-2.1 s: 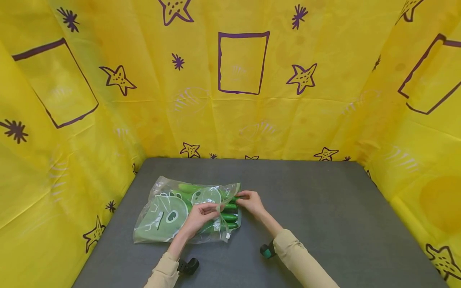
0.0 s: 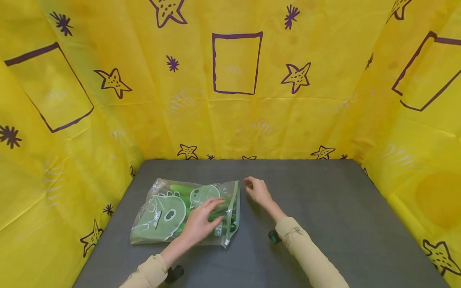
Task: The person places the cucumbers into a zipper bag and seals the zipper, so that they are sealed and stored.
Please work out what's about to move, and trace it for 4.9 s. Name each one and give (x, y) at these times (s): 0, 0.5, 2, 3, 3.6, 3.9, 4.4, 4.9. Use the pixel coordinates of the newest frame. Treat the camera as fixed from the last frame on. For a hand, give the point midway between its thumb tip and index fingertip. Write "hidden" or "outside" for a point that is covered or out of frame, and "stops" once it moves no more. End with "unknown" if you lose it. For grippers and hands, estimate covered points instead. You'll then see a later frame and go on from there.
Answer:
clear zipper bag with green cartoon print: (187, 213) (187, 212) (188, 210) (220, 193) (239, 188) (239, 189) (241, 198) (243, 196)
left hand: (222, 213) (227, 254) (217, 235) (184, 194) (181, 167) (192, 168) (200, 164) (201, 158)
right hand: (242, 185) (237, 183) (238, 191) (269, 175) (293, 156) (268, 147) (202, 166) (205, 161)

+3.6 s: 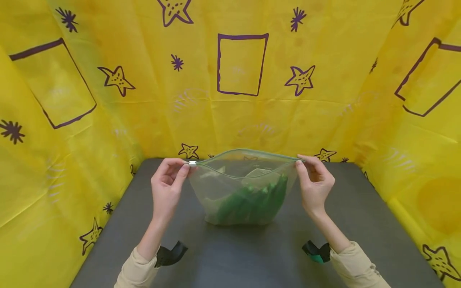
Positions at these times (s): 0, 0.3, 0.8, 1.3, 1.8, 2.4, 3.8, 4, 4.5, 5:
clear zipper bag with green cartoon print: (243, 189) (243, 190) (244, 199) (247, 198) (246, 194) (245, 192) (237, 189) (239, 196) (244, 220) (244, 212)
green cucumber: hidden hidden hidden hidden hidden hidden (271, 195) (276, 205) (279, 231) (273, 223)
left hand: (185, 166) (196, 168) (204, 165) (205, 158) (196, 152) (186, 154) (173, 156) (167, 158) (187, 160) (203, 150)
right hand: (298, 158) (274, 149) (206, 166) (210, 161) (219, 162) (245, 168) (295, 166) (302, 167) (299, 165) (284, 156)

